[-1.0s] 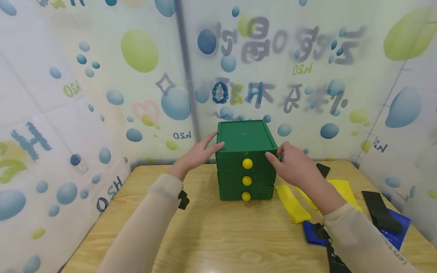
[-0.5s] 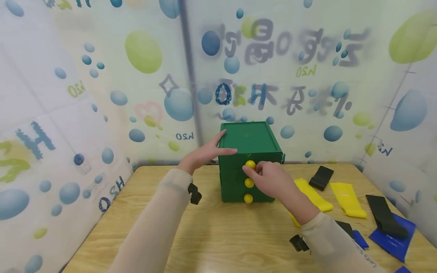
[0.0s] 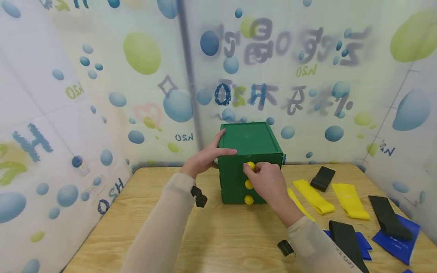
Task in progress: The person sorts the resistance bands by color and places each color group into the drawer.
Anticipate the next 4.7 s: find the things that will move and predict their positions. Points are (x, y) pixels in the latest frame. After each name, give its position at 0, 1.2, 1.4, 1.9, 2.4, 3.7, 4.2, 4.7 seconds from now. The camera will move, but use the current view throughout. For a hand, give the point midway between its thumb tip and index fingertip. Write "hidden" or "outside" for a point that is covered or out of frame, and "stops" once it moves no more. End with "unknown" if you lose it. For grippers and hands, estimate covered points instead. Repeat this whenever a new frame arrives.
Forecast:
green drawer with yellow knob: (250, 162) (251, 169) (252, 172) (253, 177) (254, 180) stops
right hand: (246, 175) (247, 184) (247, 186) (248, 196) (248, 201) (251, 206) (299, 188) (334, 207)

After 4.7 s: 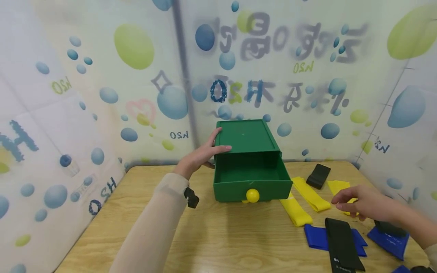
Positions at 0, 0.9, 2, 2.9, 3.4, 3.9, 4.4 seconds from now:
black resistance band: (343, 245) (343, 245) (341, 245) (338, 238) (327, 192) (312, 157) (282, 133)
right hand: (331, 205) (335, 223) (329, 224) (328, 212) (330, 172) (323, 139) (293, 113)

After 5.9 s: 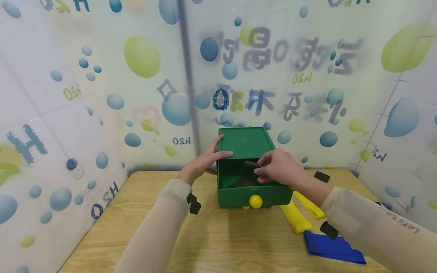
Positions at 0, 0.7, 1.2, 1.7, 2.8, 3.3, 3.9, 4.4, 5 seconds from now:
black resistance band: (376, 212) (376, 212) (376, 212) (376, 212) hidden hidden (375, 203) (359, 187) (333, 162)
right hand: (251, 171) (260, 164) (312, 149) (361, 181) unknown

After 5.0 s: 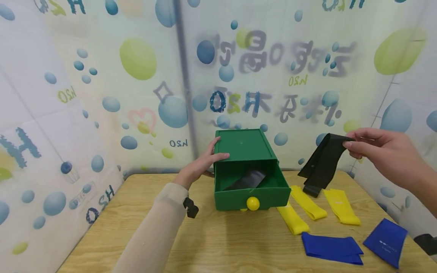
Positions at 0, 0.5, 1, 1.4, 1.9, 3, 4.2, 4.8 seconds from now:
black resistance band: (324, 160) (303, 162) (287, 162) (264, 170) (253, 176) (236, 172) (240, 179) (240, 179)
right hand: (342, 144) (320, 141) (287, 143) (260, 152) (246, 165) (234, 169) (283, 142) (306, 169)

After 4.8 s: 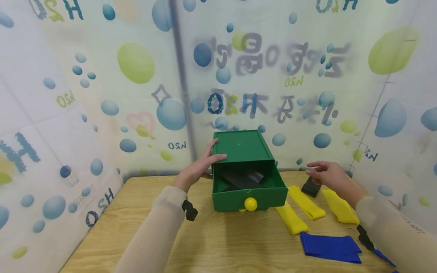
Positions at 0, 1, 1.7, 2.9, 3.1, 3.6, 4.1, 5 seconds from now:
black resistance band: (311, 187) (311, 187) (313, 184) (314, 181) (315, 174) (311, 158) (299, 146) (272, 166)
right hand: (303, 169) (309, 193) (309, 194) (317, 180) (321, 167) (318, 147) (313, 131) (277, 137)

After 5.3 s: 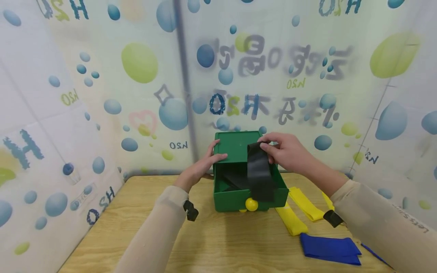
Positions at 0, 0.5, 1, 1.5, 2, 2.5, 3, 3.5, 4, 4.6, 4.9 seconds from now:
green drawer with yellow knob: (250, 191) (250, 191) (250, 191) (250, 191) (250, 191) (250, 191) (250, 191) (250, 187) (248, 183) (245, 171) (245, 171)
black resistance band: (259, 171) (248, 175) (247, 175) (247, 174) (248, 176) (248, 177) (248, 177) (248, 177) hidden hidden hidden
right hand: (256, 147) (247, 163) (247, 169) (250, 167) (250, 169) (251, 167) (246, 187) (242, 206) (240, 194) (238, 175) (238, 173)

